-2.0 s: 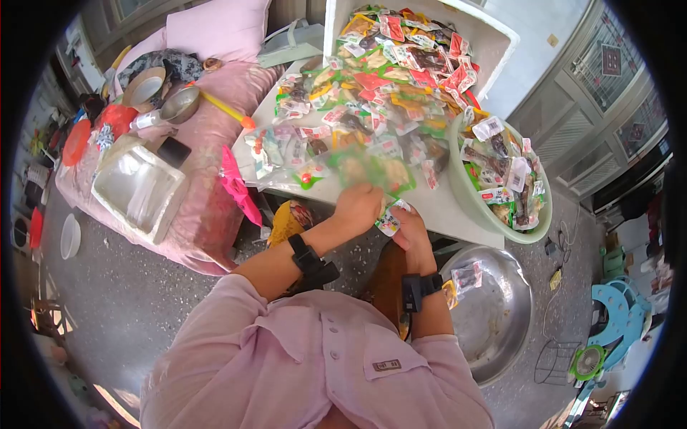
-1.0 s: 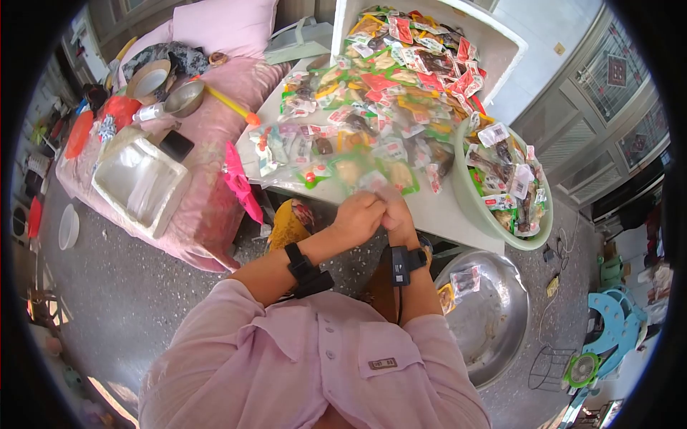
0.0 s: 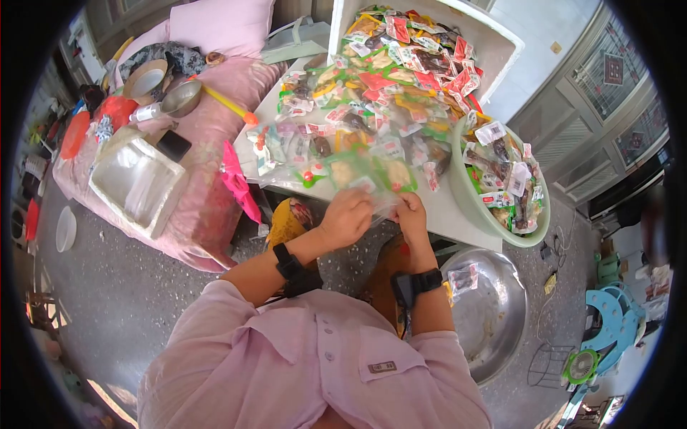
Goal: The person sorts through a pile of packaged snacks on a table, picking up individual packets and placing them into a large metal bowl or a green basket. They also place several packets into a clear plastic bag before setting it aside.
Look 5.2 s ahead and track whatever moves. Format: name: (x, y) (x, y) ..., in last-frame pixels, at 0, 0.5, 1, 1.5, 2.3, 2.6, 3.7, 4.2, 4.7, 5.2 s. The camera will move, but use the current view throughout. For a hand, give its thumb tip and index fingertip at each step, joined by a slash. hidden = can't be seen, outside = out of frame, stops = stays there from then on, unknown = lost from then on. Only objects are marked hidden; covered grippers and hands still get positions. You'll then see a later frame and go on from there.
clear plastic bag of small snacks: (360, 182) (377, 172) (381, 212) (378, 240) (451, 323) (454, 338) hidden hidden hidden hidden
left hand: (368, 215)/(371, 209) (352, 172)/(345, 172) (371, 202)/(362, 199) (377, 226)/(367, 222) (313, 227)/(311, 224) (311, 228)/(310, 225) (265, 186)/(262, 175) (188, 175)/(177, 162) (142, 193)/(129, 185) (135, 179)/(123, 175)
right hand: (394, 200)/(394, 196) (415, 165)/(412, 157) (410, 219)/(418, 200) (408, 238)/(407, 233) (477, 318)/(477, 318) (484, 333)/(483, 334) (411, 212)/(411, 207) (384, 189)/(397, 174) stops

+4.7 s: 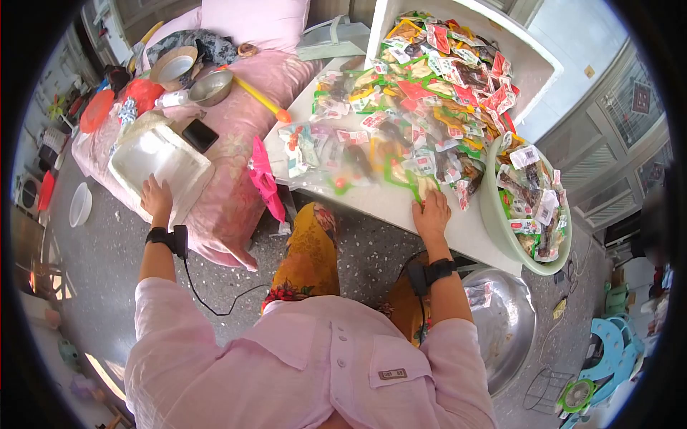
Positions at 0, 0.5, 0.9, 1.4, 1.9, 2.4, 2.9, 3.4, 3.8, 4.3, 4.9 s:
clear plastic zip bag: hidden hidden hidden hidden (156, 157) (216, 117) (341, 166) (345, 171) (345, 171) (350, 178) (362, 178)
green-edged pouch of pale snack: (425, 180) (425, 180) (425, 180) (425, 180) (425, 180) (425, 180) (419, 188) (411, 195) (411, 200) (418, 205) (425, 213)
left hand: (164, 182)/(151, 173) (157, 168)/(145, 162) (159, 172)/(158, 171) (165, 168)/(161, 171) (161, 163)/(154, 167) (242, 123)/(231, 129) (383, 200)/(377, 195) (381, 210)/(375, 202) (378, 210)/(375, 203) (379, 203)/(375, 202) (389, 197)/(384, 198)
right hand: (416, 204)/(428, 190) (416, 205)/(428, 192) (416, 204)/(428, 192) (416, 204)/(428, 192) (416, 204)/(428, 193) (414, 204)/(424, 200) (414, 203)/(430, 192) (416, 188)/(433, 173) (408, 192)/(428, 175) (435, 201)/(440, 198) (443, 220)/(446, 218)

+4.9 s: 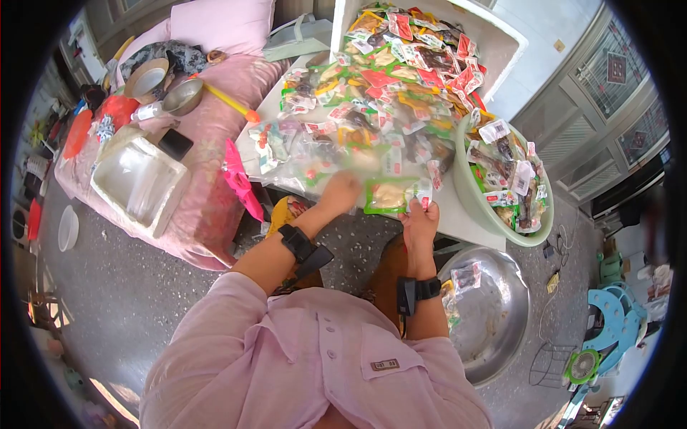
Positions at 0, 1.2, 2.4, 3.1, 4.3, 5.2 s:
clear plastic zip bag: (331, 166) (363, 185) (340, 190) (335, 191) (348, 179) (348, 176)
green-edged pouch of pale snack: (397, 195) (363, 188) (334, 192) (330, 192) (338, 187) (340, 186)
green-edged pouch of pale snack: (370, 160) (370, 160) (368, 157) (409, 215) (355, 169) (354, 167)
left hand: (358, 182)/(354, 183) (389, 218)/(386, 214) (372, 211)/(372, 208) (377, 201)/(375, 200) (383, 207)/(383, 203) (381, 211)/(380, 208)
right hand: (414, 199)/(417, 197) (393, 215)/(389, 216) (386, 158)/(392, 158) (435, 219)/(432, 215) (393, 203)/(391, 202) (409, 153)/(414, 145)

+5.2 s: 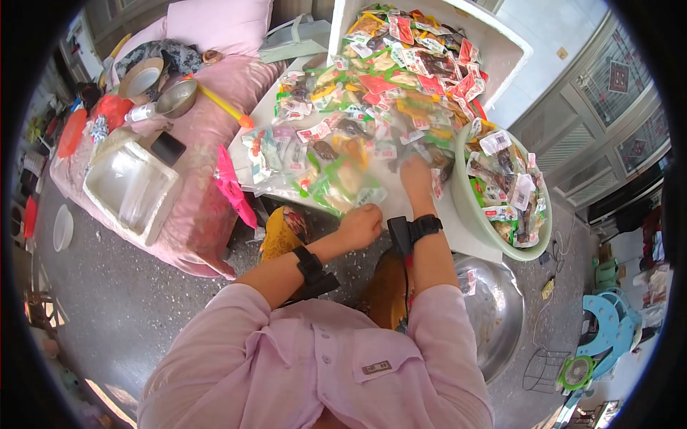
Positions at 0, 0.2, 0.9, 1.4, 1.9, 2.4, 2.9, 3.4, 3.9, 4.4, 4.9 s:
clear plastic zip bag: (343, 187) (344, 187) (348, 187) (348, 185) (346, 186) (347, 185) (345, 186) (355, 200) stops
small green snack packet: hidden hidden hidden hidden (424, 158) (421, 173) (413, 183) (410, 175) stops
left hand: (377, 224)/(376, 222) (377, 226)/(376, 221) (378, 226)/(377, 221) (377, 226)/(377, 221) (376, 225)/(376, 220) (378, 225)/(378, 221) (379, 227)/(380, 222) (348, 168)/(350, 161) (274, 118)/(272, 111) (296, 129)/(296, 124) (301, 125)/(299, 121)
right hand: (406, 164)/(412, 155) (397, 154)/(407, 150) (404, 172)/(406, 168) (428, 146)/(434, 145) (430, 148)/(429, 148) (426, 185)/(429, 180) (414, 205)/(418, 199) (394, 212)/(399, 206) stops

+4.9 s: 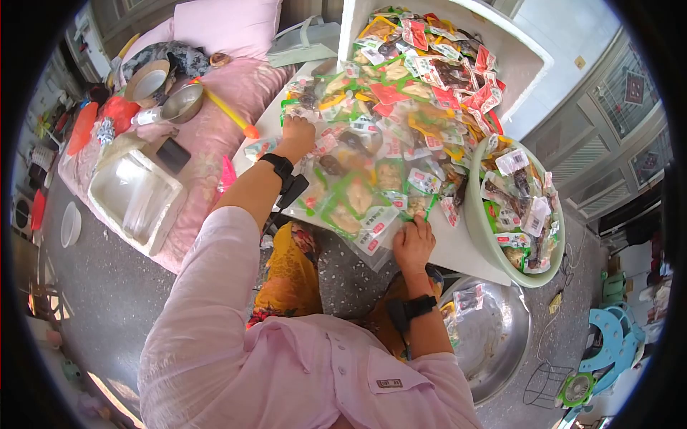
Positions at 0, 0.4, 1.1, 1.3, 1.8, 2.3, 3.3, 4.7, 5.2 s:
left hand: (308, 137)/(306, 132) (318, 137)/(319, 133) (404, 161)/(413, 158) (403, 159)/(412, 153) (371, 128)/(370, 128) (354, 113)/(354, 109) (352, 102)/(349, 101) (338, 124)/(336, 119) (340, 110)/(342, 112)

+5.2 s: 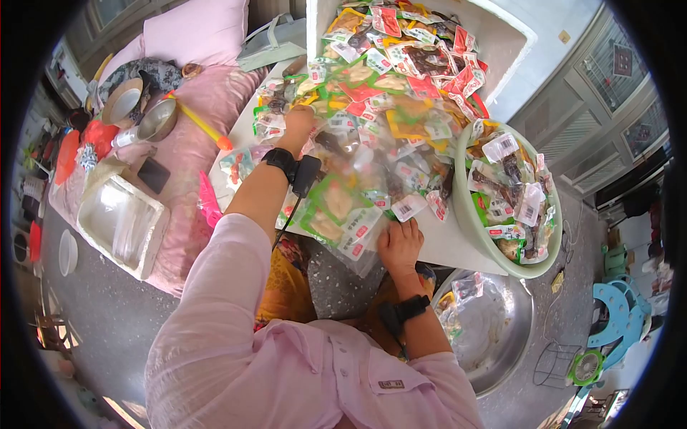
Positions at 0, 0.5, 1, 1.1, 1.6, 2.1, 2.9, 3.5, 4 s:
clear plastic zip bag: (345, 221) (345, 221) (331, 218) (328, 217) (333, 205) (338, 203) (342, 205) (343, 210) (346, 214)
green-edged pouch of pale snack: hidden (322, 127) (351, 254) (358, 259) (386, 293) (416, 272) (411, 261) (398, 242) (354, 230)
left hand: (312, 110)/(314, 111) (318, 119)/(320, 121) (346, 206)/(348, 207) (360, 220)/(351, 224) (363, 259)/(360, 243) (368, 258)/(364, 255) (367, 255)/(363, 258) (378, 260)/(375, 260) (372, 270)/(372, 268)
right hand: (387, 232)/(392, 226) (388, 235)/(394, 228) (400, 241)/(400, 229) (395, 246)/(391, 233) (416, 290)/(408, 277) (444, 280)/(437, 263) (441, 270)/(433, 253) (418, 247)/(411, 234) (378, 262)/(373, 257)

